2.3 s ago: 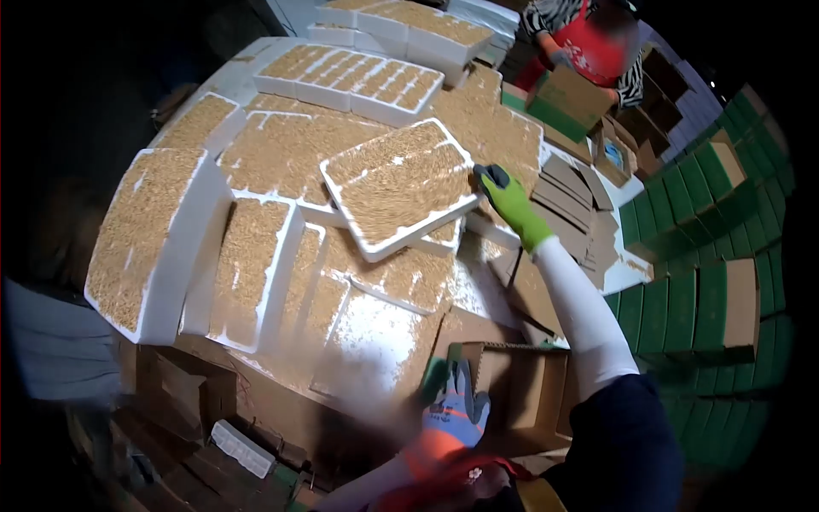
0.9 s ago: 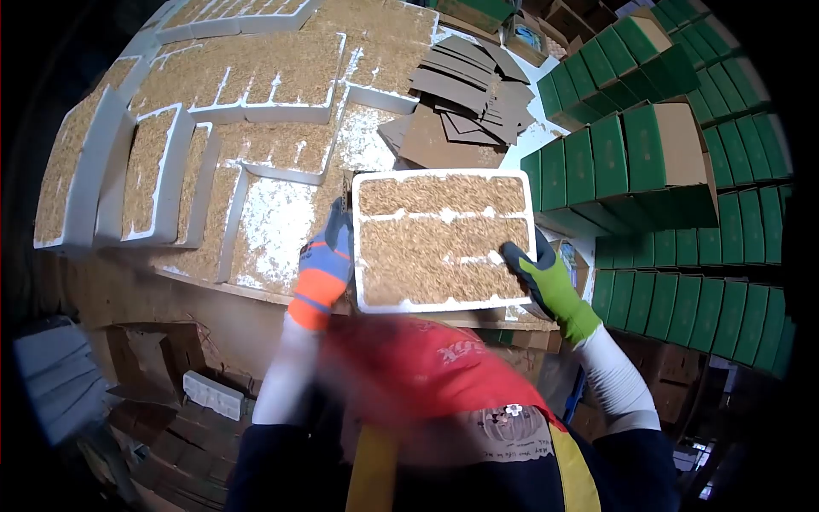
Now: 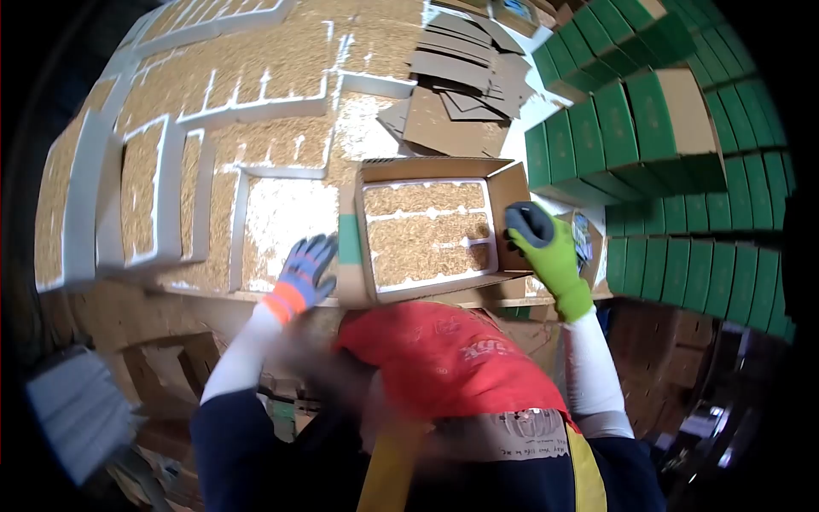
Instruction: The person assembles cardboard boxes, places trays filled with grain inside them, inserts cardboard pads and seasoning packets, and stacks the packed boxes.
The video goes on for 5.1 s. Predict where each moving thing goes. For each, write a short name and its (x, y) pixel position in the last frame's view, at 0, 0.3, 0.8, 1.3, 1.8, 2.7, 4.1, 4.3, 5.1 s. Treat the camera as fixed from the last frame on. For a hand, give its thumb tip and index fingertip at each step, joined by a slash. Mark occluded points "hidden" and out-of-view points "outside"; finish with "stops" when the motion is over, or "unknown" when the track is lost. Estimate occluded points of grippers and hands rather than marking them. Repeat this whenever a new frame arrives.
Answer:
brown cardboard pad: (445, 125) (445, 125) (445, 125) (445, 125) (445, 125) (445, 125) (329, 115) (368, 93) (432, 229)
seasoning packet: hidden hidden hidden hidden hidden hidden (595, 233) (584, 205) hidden
left hand: (333, 276)/(334, 240) (335, 299)/(333, 275) (308, 224)/(308, 210) (492, 269)/(501, 251) (388, 189)/(392, 142) (456, 89)/(473, 66) (261, 149)/(245, 129) (301, 151)/(281, 118) (395, 247)/(394, 233)
right hand: (508, 228)/(514, 218) (566, 254)/(563, 247) (559, 250)/(558, 236) (557, 255)/(559, 240) (526, 253)/(530, 243) (546, 263)/(547, 247) (607, 238)/(607, 233) (584, 233)/(596, 213) (477, 238)/(480, 197)

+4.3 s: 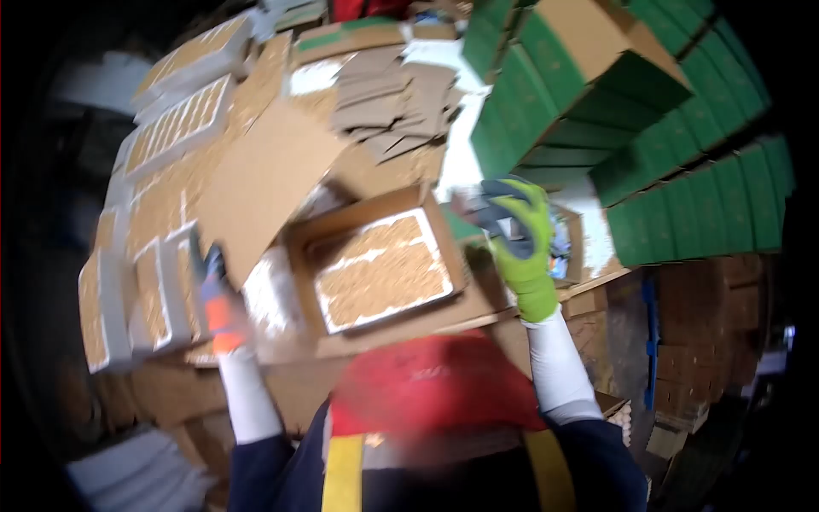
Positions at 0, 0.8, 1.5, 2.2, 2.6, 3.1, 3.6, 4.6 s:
green and brown cardboard box: (374, 266) (374, 266) (370, 258) (624, 47) (605, 43) (606, 19) stops
brown cardboard pad: (266, 186) (367, 273) (362, 268) hidden hidden hidden hidden hidden
green and brown cardboard box: (463, 250) (463, 250) (463, 250) (463, 250) (463, 250) (463, 250) (403, 270) (376, 212)
left hand: (221, 253)/(206, 233) (334, 299)/(333, 287) (321, 273)/(310, 263) outside/(572, 12) (553, 27)/(533, 42) (313, 275)/(285, 272) (357, 338)/(319, 312) (371, 256)/(366, 211)
right hand: (485, 235)/(489, 208) (388, 274)/(378, 236) (409, 256)/(423, 229) (651, 106)/(652, 98) (655, 112)/(658, 105) (535, 219)/(542, 197) (470, 277)/(497, 254) (403, 172)/(400, 149)

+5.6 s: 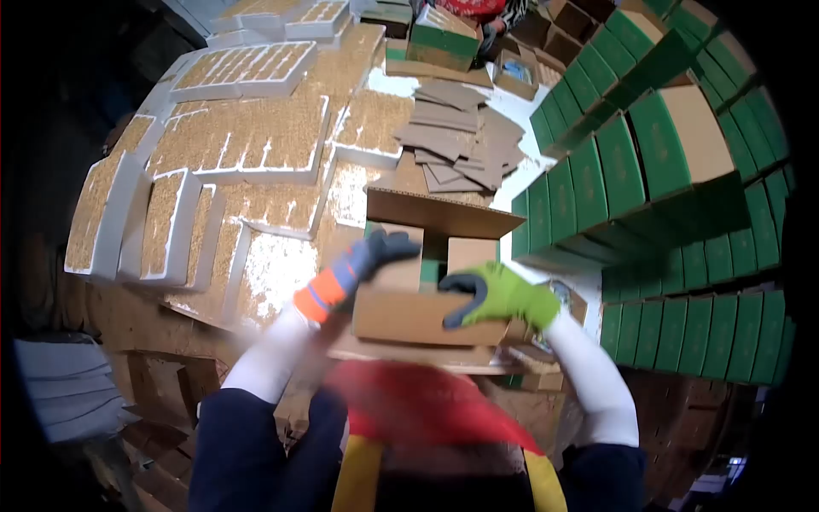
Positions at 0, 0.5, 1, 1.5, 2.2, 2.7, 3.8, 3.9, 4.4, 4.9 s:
green and brown cardboard box: (433, 271) (433, 283) (427, 278) (416, 295) (411, 294) (418, 297) (411, 296) (408, 299) (414, 302) (414, 302)
white foam tray of grain: (292, 136) (292, 136) (292, 136) (292, 136) (307, 166) (337, 162) (409, 293) (404, 299) (396, 298) (396, 298)
brown cardboard pad: (429, 182) (429, 182) (429, 182) (429, 182) (429, 182) (429, 182) (429, 182) (429, 182) (427, 202) (379, 186)
left hand: (410, 279)/(423, 254) (401, 273)/(356, 251) (350, 271)/(341, 252) (364, 269)/(347, 242) (367, 266)/(347, 237) (365, 265)/(350, 246) (342, 252)/(341, 236) (343, 254)/(342, 237) (404, 199)/(384, 189) (326, 167)/(326, 164)
right hand: (455, 332)/(451, 292) (488, 255)/(503, 232) (476, 359)/(489, 318) (339, 127)/(343, 106) (336, 147)/(359, 142) (396, 154)/(395, 153) (455, 311)/(479, 302) (447, 319)/(466, 321) (458, 319)/(470, 306) (550, 308)/(566, 312)

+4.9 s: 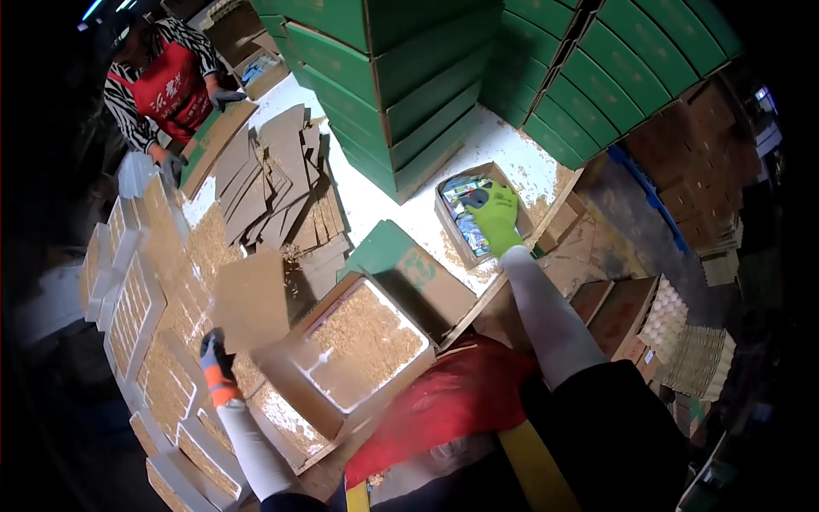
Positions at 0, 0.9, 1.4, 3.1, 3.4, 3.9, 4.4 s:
green and brown cardboard box: (352, 356) (352, 356) (342, 352) outside stops
brown cardboard pad: (251, 301) (338, 370) (340, 356) hidden hidden hidden hidden
green and brown cardboard box: (412, 271) (412, 271) (412, 271) (412, 271) (355, 336) (308, 306) (334, 313)
left hand: (218, 333)/(217, 329) (355, 406)/(352, 392) (333, 386)/(310, 369) (294, 384)/(278, 402) (345, 418)/(312, 418) (280, 321)/(247, 293) (268, 433)/(226, 411)
right hand: (467, 204)/(486, 188) (373, 365)/(346, 350) (385, 328)/(369, 302) (416, 292)/(410, 244) (430, 296)/(437, 258) (314, 268)/(289, 255) (267, 321)/(266, 303)

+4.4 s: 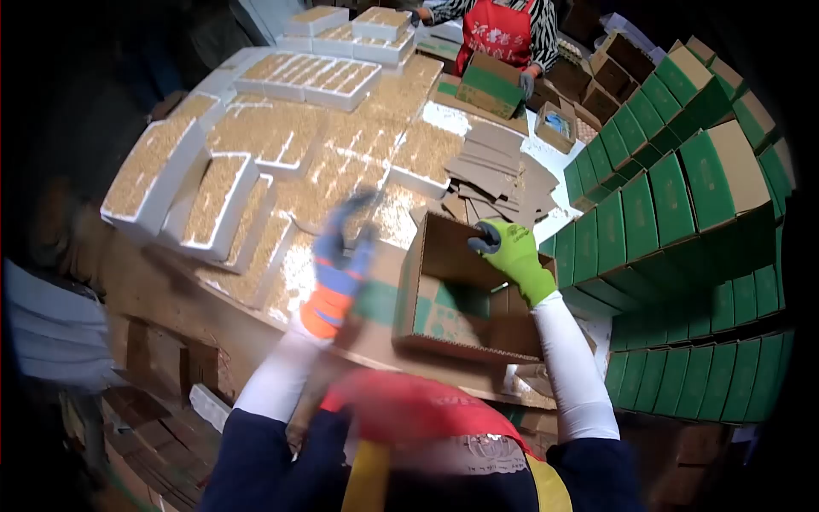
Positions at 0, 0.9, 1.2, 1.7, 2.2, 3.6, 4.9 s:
green and brown cardboard box: (471, 292) (472, 302) (476, 320) (459, 316) (433, 310) (455, 313) (441, 342)
white foam tray of grain: (335, 183) (335, 183) (335, 183) (335, 183) (340, 198) (452, 317) (445, 339)
brown cardboard pad: (440, 226) (440, 226) (440, 226) (440, 226) (440, 226) (440, 226) (429, 243)
left hand: (444, 290)/(457, 242) (458, 289)/(465, 258) (464, 294)/(422, 258) (409, 305)/(399, 292) (419, 308)/(401, 285) (396, 290)/(397, 278) (389, 209)/(387, 212)
right hand: (470, 243)/(481, 236) (522, 229)/(545, 206) (538, 299)/(530, 298) (521, 334)/(532, 311) (379, 216)/(372, 197) (472, 295)/(473, 276) (587, 380)/(593, 377)

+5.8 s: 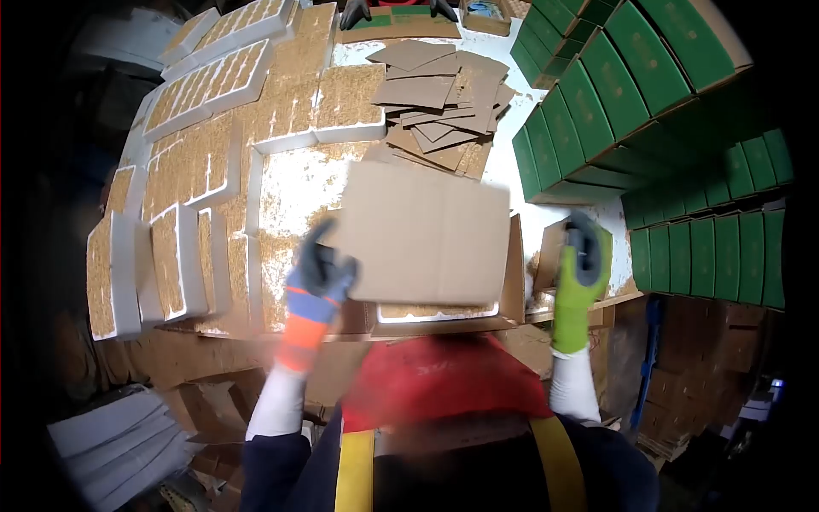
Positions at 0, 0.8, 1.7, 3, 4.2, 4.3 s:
green and brown cardboard box: (435, 314) (437, 267) hidden hidden hidden hidden
brown cardboard pad: (425, 237) (437, 271) hidden hidden hidden hidden
green and brown cardboard box: (341, 265) (341, 265) (341, 265) (398, 253) (450, 238) (447, 238)
left hand: (346, 261)/(326, 225) (399, 282)/(391, 253) unknown
right hand: (553, 243)/(563, 222) (480, 282)/(495, 249) unknown

